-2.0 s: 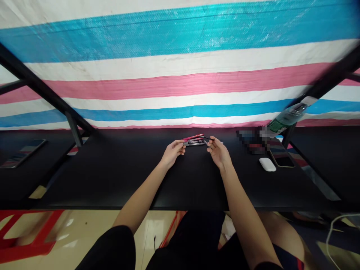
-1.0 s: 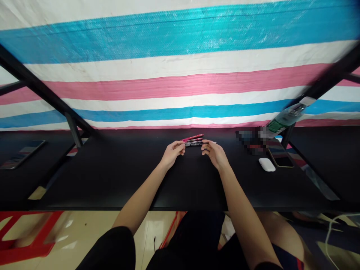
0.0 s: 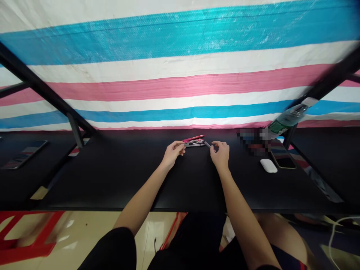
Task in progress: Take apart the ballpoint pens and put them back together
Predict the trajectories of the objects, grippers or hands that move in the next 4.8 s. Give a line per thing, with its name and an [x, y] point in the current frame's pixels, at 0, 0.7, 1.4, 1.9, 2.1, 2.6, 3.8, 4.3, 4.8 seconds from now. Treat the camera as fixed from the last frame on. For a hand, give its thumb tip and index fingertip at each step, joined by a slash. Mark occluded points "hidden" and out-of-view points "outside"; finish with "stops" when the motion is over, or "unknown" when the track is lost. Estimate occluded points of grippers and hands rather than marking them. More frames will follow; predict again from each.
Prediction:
grey ballpoint pen: [184, 145] [184, 142] [184, 142] [184, 143] [186, 145] [195, 145] stops
left hand: [185, 145]/[185, 145] [182, 141]/[181, 143] [182, 141]/[181, 142] [184, 141]/[182, 149] [182, 140]/[179, 151] [186, 145]/[185, 145] [187, 148]/[188, 146] [186, 142]/[184, 154] [186, 142]/[185, 154]
right hand: [213, 146]/[212, 144] [211, 141]/[208, 141] [211, 142]/[207, 140] [207, 143]/[206, 142] [206, 143]/[205, 143] [209, 141]/[208, 151] stops

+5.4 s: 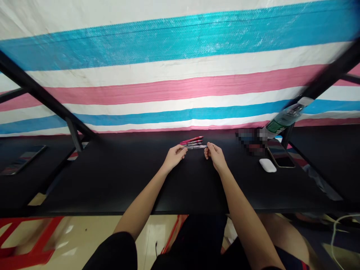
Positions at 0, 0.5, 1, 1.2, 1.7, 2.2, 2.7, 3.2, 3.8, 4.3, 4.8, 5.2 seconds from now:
grey ballpoint pen: [196, 147] [196, 148] [197, 149] [198, 149] [204, 151] [214, 149] [214, 149] [213, 150] [203, 156] [193, 157] [194, 163] [194, 164]
left hand: [188, 148]/[187, 153] [188, 148]/[186, 154] [189, 150]/[187, 155] [190, 151]/[187, 155] [190, 150]/[189, 155] [188, 149]/[189, 154] [188, 148]/[188, 153] [188, 149]/[189, 154] [187, 150]/[188, 154] [193, 159]/[196, 158] [193, 166]/[195, 164] [194, 167]/[195, 165]
right hand: [207, 142]/[207, 150] [207, 143]/[207, 150] [208, 142]/[208, 151] [208, 142]/[206, 150] [218, 138]/[213, 144] [237, 138]/[227, 148] [236, 138]/[229, 153] [232, 138]/[227, 152] [211, 141]/[205, 147] [196, 152]/[194, 154] [206, 145]/[202, 148] [207, 145]/[203, 147]

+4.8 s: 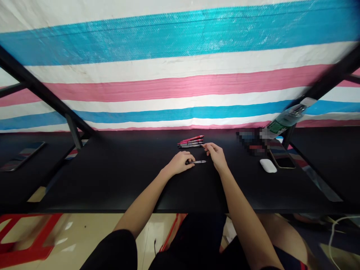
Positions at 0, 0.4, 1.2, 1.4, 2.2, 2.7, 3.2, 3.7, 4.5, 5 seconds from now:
left hand: [194, 165]/[195, 163] [194, 166]/[195, 164] [181, 149]/[182, 151] [179, 151]/[180, 149] [181, 151]/[182, 150] [182, 153]/[182, 152] [189, 150]/[189, 152] [187, 147]/[185, 156] [190, 150]/[189, 149] [188, 146]/[186, 156]

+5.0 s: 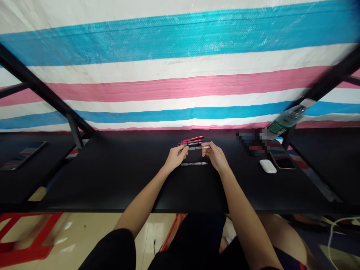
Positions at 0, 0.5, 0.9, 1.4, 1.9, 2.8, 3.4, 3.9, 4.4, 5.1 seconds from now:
grey ballpoint pen: [196, 149] [185, 144] [184, 147] [183, 146] [181, 146] [182, 142] [182, 142] [177, 143] [181, 142] [184, 143]
left hand: [188, 147]/[186, 156] [181, 143]/[182, 147] [182, 146]/[182, 150] [180, 142]/[178, 152] [178, 141]/[176, 150] [182, 146]/[180, 146] [183, 146]/[184, 143] [178, 145]/[182, 140] [183, 144]/[179, 143] [183, 144]/[181, 144]
right hand: [211, 141]/[203, 145] [222, 138]/[214, 143] [215, 139]/[209, 145] [213, 141]/[207, 145] [213, 140]/[207, 145] [210, 144]/[210, 139] [212, 141]/[210, 139] [212, 145]/[211, 137] [212, 145]/[211, 137] [208, 145]/[205, 138]

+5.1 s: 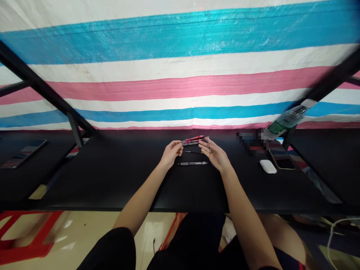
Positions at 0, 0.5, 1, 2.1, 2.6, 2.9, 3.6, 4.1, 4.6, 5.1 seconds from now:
black pen refill: [195, 152] [195, 152] [195, 152] [195, 152] [195, 152] [195, 152] [196, 151] [203, 140] [198, 141] [198, 143]
left hand: [183, 143]/[182, 143] [183, 144]/[182, 143] [181, 141]/[181, 144] [182, 144]/[184, 143] [182, 146]/[183, 143] [182, 146]/[183, 143] [182, 147]/[184, 144] [178, 139]/[182, 145] [184, 144]/[182, 143] [184, 144]/[182, 143]
right hand: [208, 145]/[206, 138] [207, 146]/[205, 138] [212, 141]/[206, 138] [209, 146]/[209, 143] [210, 149]/[207, 148] [209, 149]/[207, 147] [203, 152]/[202, 153] [209, 143]/[208, 144] stops

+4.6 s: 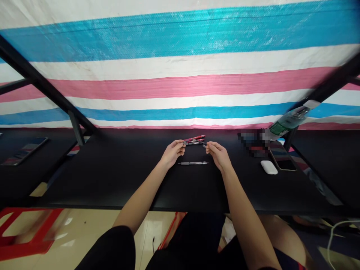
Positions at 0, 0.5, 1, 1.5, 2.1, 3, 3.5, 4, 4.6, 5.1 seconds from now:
grey ballpoint pen: [184, 143] [185, 142] [185, 143] [188, 145] [187, 143] [186, 142] [188, 143] [195, 146] stops
left hand: [185, 143]/[183, 142] [185, 143]/[183, 142] [185, 144]/[184, 143] [189, 147]/[189, 145] [187, 145]/[185, 143] [185, 143]/[183, 142] [187, 144]/[185, 144] [189, 143]/[186, 151] stops

